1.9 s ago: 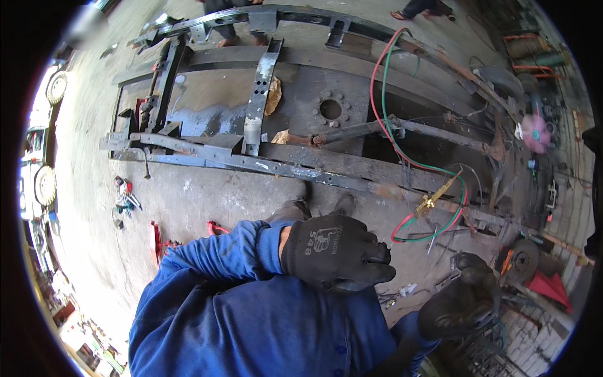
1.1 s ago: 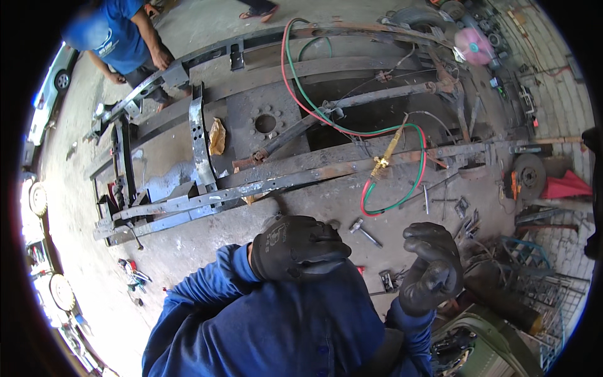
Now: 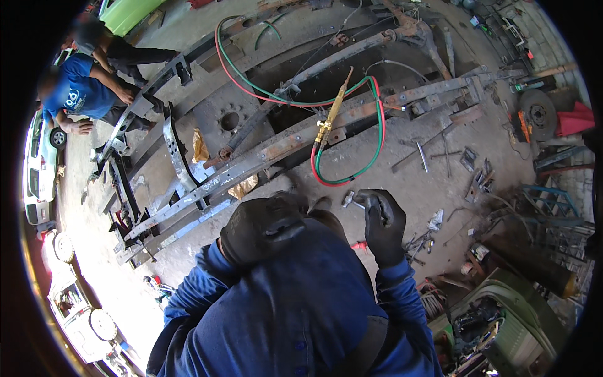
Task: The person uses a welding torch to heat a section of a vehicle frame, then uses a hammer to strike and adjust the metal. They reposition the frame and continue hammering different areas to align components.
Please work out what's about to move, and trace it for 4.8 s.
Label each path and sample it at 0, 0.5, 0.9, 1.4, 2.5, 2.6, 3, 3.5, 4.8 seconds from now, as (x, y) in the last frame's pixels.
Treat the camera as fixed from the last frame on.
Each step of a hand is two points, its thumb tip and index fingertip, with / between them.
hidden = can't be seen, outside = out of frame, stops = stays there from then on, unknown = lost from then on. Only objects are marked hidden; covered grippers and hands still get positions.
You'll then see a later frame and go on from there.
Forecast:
small yellow lighter: hidden hidden hidden hidden (296, 173) (297, 173) (295, 171) (293, 153) (302, 144)
left hand: (297, 231)/(300, 219) (267, 194)/(267, 191) (273, 208)/(271, 209) (299, 196)/(298, 192) (289, 155)/(294, 159) (290, 156)/(294, 159) (291, 154)/(294, 158) (297, 152)/(293, 148) (307, 137)/(304, 147)
right hand: (369, 200)/(364, 194) (348, 178)/(348, 171) (345, 142)/(349, 134) (365, 108)/(359, 101) (362, 104)/(363, 98) (363, 105)/(364, 99) (363, 103)/(365, 99) (358, 100)/(360, 98) (357, 100)/(358, 98)

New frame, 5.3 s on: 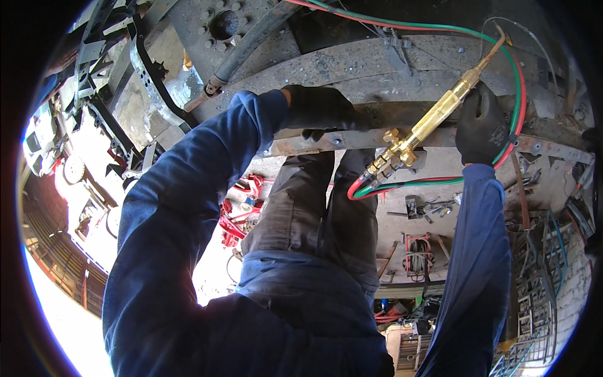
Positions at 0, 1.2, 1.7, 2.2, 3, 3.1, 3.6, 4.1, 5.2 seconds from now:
left hand: (355, 129)/(349, 132) (342, 143)/(344, 127) (338, 113)/(348, 119) (344, 113)/(344, 120) (363, 108)/(334, 130) (362, 102)/(338, 126) (326, 121)/(336, 114) (317, 119)/(337, 110) (356, 111)/(340, 125)

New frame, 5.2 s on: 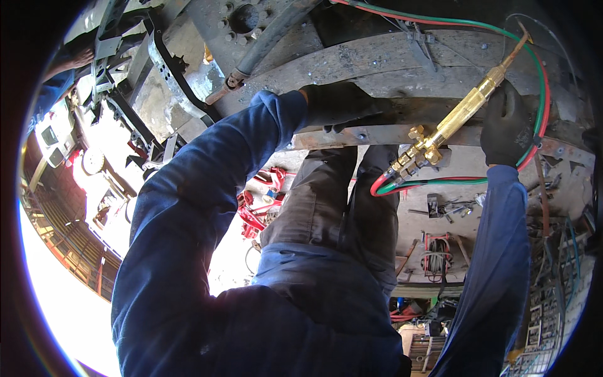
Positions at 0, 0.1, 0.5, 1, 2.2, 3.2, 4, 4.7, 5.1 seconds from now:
left hand: (381, 107)/(365, 120) (376, 104)/(358, 119) (348, 111)/(375, 102) (362, 146)/(373, 115) (369, 93)/(365, 111) (347, 116)/(358, 123) (361, 172)/(363, 164) (371, 120)/(382, 110) (376, 113)/(367, 125)

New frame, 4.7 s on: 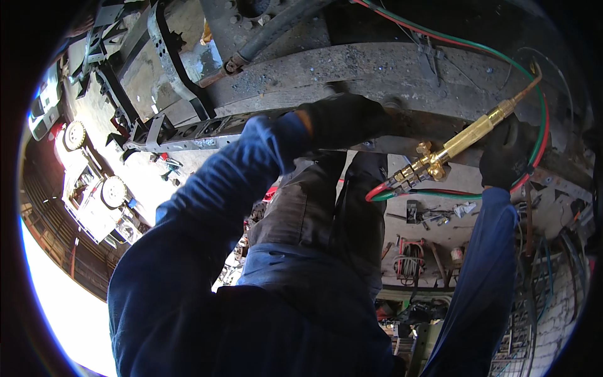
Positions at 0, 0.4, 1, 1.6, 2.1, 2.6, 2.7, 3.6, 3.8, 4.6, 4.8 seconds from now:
left hand: (378, 127)/(389, 118) (382, 120)/(371, 131) (395, 103)/(371, 126) (376, 119)/(394, 116) (372, 116)/(387, 114) (394, 106)/(377, 121) (387, 111)/(373, 117) (347, 133)/(358, 133) (362, 176)/(366, 168) (336, 141)/(345, 147) (338, 137)/(347, 145)

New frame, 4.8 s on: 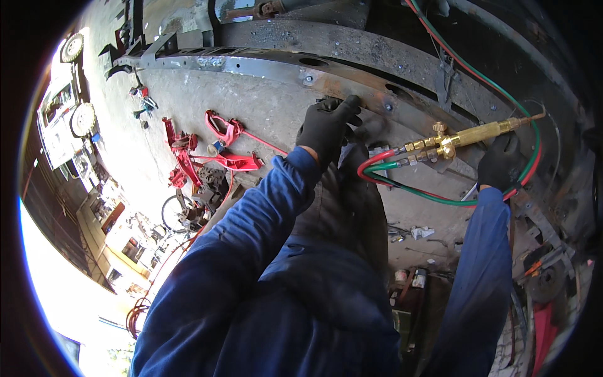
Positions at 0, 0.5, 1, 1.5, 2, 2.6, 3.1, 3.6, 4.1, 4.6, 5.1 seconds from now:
left hand: (354, 98)/(356, 112) (361, 97)/(362, 113) (369, 94)/(369, 108) (382, 97)/(380, 104) (296, 132)/(298, 135) (288, 166)/(294, 172) (285, 166)/(292, 166) (282, 168)/(286, 153) (249, 126)/(252, 99) (277, 21)/(272, 4) (281, 28)/(278, 13)
right hand: (500, 133)/(508, 129) (503, 132)/(507, 130) (510, 128)/(515, 123) (516, 124)/(528, 113) (370, 49)/(382, 48) (389, 52)/(398, 45) (393, 53)/(402, 45) (378, 49)/(391, 48) (505, 100)/(515, 88) (516, 138)/(514, 140) (507, 136)/(510, 135)

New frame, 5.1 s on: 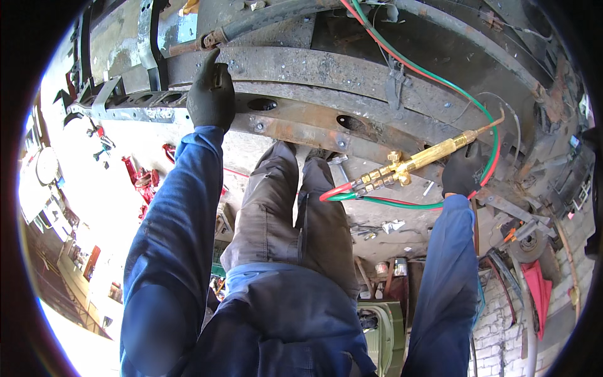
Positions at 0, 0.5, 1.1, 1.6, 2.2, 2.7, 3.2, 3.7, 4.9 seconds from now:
left hand: (224, 68)/(219, 50) (224, 72)/(219, 55) (226, 74)/(222, 58) (230, 76)/(226, 59) (232, 78)/(229, 59) (232, 78)/(229, 60) (233, 77)/(230, 58) (235, 78)/(231, 58) (266, 96)/(249, 60)
right hand: (464, 139)/(466, 136) (461, 141)/(465, 139) (460, 144)/(463, 142) (459, 149)/(460, 146) (465, 152)/(465, 146) (457, 155)/(464, 147) (455, 154)/(465, 148) (468, 162)/(480, 155) (481, 156)/(476, 149)

